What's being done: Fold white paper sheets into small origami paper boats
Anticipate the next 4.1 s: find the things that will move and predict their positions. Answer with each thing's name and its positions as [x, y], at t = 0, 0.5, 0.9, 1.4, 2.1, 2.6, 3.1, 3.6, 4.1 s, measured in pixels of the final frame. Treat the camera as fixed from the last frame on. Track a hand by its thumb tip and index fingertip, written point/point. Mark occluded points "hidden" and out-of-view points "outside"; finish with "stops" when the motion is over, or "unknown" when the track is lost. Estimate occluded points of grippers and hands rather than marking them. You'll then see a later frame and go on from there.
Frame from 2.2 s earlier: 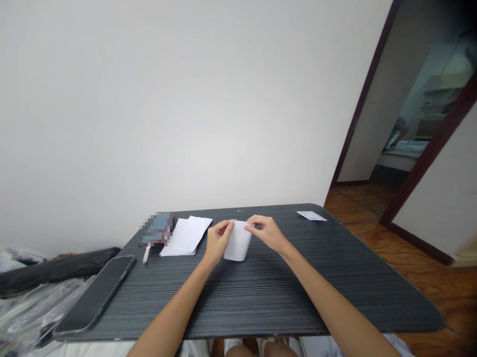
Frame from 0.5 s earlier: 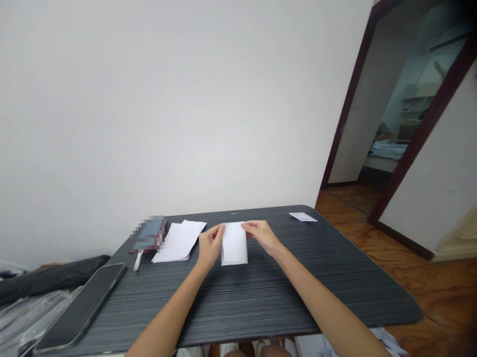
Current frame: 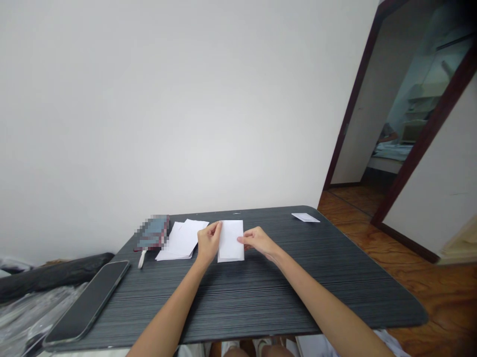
folded white paper sheet: [231, 241] [219, 231] [230, 238] [242, 247] [242, 243] [242, 232] [244, 235] [247, 230] [248, 229]
left hand: [222, 224]/[226, 226] [207, 220]/[211, 221] [219, 223]/[223, 224] [243, 230]/[245, 235] [228, 233]/[228, 237] [235, 224]/[238, 228] [234, 227]/[238, 231] [238, 226]/[243, 234] [240, 229]/[244, 234]
right hand: [237, 239]/[238, 243] [235, 259]/[237, 261] [237, 238]/[238, 245] [245, 233]/[242, 239] [251, 227]/[248, 232] [248, 225]/[244, 219] [248, 229]/[243, 224] [254, 229]/[246, 227] [255, 229]/[250, 231]

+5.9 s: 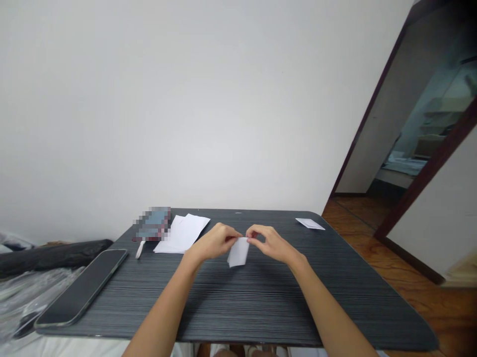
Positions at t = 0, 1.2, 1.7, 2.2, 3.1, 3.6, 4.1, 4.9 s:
folded white paper sheet: [238, 252] [241, 244] [237, 237] [250, 228] stops
left hand: [238, 240]/[244, 244] [235, 236]/[241, 229] [232, 220]/[231, 231] [239, 226]/[243, 220] [244, 230]/[244, 231] [243, 229]/[243, 226] [245, 229]/[243, 224] [245, 228]/[247, 219]
right hand: [249, 241]/[248, 241] [242, 236]/[239, 241] [245, 231]/[244, 243] [254, 222]/[252, 229] [250, 230]/[249, 226] [254, 225]/[256, 227] [252, 225]/[259, 230] [253, 228]/[261, 209]

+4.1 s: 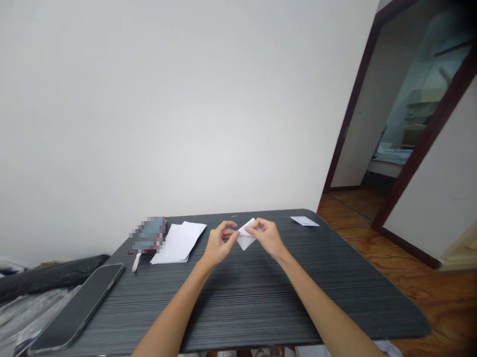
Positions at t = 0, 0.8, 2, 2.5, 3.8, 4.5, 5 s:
folded white paper sheet: [246, 234] [245, 234] [244, 236] [248, 246] [249, 245] [249, 237] [245, 247]
left hand: [239, 233]/[237, 228] [239, 232]/[241, 222] [235, 237]/[236, 247] [238, 234]/[239, 253] [242, 240]/[242, 251] [238, 233]/[242, 231] [241, 238]/[239, 240]
right hand: [246, 229]/[253, 232] [247, 231]/[253, 211] [252, 228]/[246, 226] [249, 239]/[239, 238] [248, 238]/[244, 239] [247, 236]/[243, 231] [244, 239]/[246, 238]

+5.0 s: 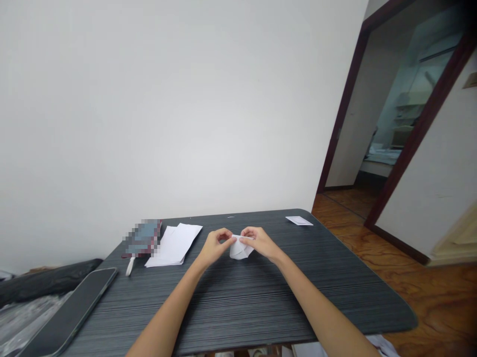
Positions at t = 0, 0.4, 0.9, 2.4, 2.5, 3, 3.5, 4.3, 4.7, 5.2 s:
folded white paper sheet: [240, 248] [239, 254] [242, 250] [236, 245] [236, 245] [236, 244] [234, 243] [233, 239] [233, 244] [234, 240]
left hand: [236, 239]/[234, 241] [239, 251]/[241, 250] [240, 255]/[241, 254] [227, 244]/[228, 245] [226, 245]/[228, 243] [225, 248]/[231, 252] [227, 246]/[227, 241] [225, 239]/[230, 241] [228, 246]/[229, 249] [224, 245]/[228, 242]
right hand: [240, 240]/[241, 239] [244, 246]/[240, 247] [243, 247]/[241, 251] [245, 243]/[246, 243] [245, 243]/[246, 243] [248, 247]/[240, 250] [243, 240]/[242, 235] [243, 238]/[241, 241] [240, 243]/[240, 247] [242, 241]/[239, 240]

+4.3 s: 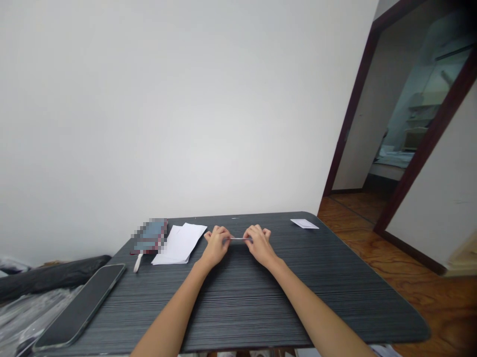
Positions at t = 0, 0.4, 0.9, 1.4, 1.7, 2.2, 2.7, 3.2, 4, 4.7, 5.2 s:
left hand: [230, 240]/[234, 241] [232, 246]/[233, 250] [229, 245]/[232, 243] [223, 244]/[227, 246] [223, 247]/[238, 244] [227, 251]/[233, 256] [228, 248]/[229, 251] [229, 235]/[228, 235] [227, 232]/[230, 231] [228, 234]/[229, 236] [228, 233]/[231, 236]
right hand: [247, 239]/[245, 242] [245, 244]/[244, 248] [246, 242]/[243, 241] [253, 240]/[245, 238] [258, 242]/[244, 234] [250, 252]/[241, 256] [244, 243]/[245, 239] [244, 235]/[242, 236] [245, 238]/[240, 221] [250, 233]/[246, 232] [249, 234]/[249, 233]

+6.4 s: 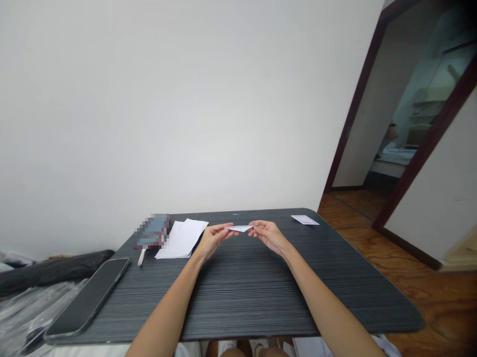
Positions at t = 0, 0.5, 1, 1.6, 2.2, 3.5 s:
folded white paper sheet: [241, 228] [239, 227] [240, 237] [241, 238] [244, 230] [239, 236]
left hand: [229, 230]/[234, 225] [228, 229]/[228, 229] [233, 240]/[230, 246] [241, 243]/[238, 238] [240, 237]/[240, 242] [241, 235]/[240, 233]
right hand: [254, 229]/[250, 226] [251, 230]/[251, 230] [253, 237]/[252, 241] [251, 246]/[251, 249] [242, 235]/[241, 239] [243, 236]/[239, 230]

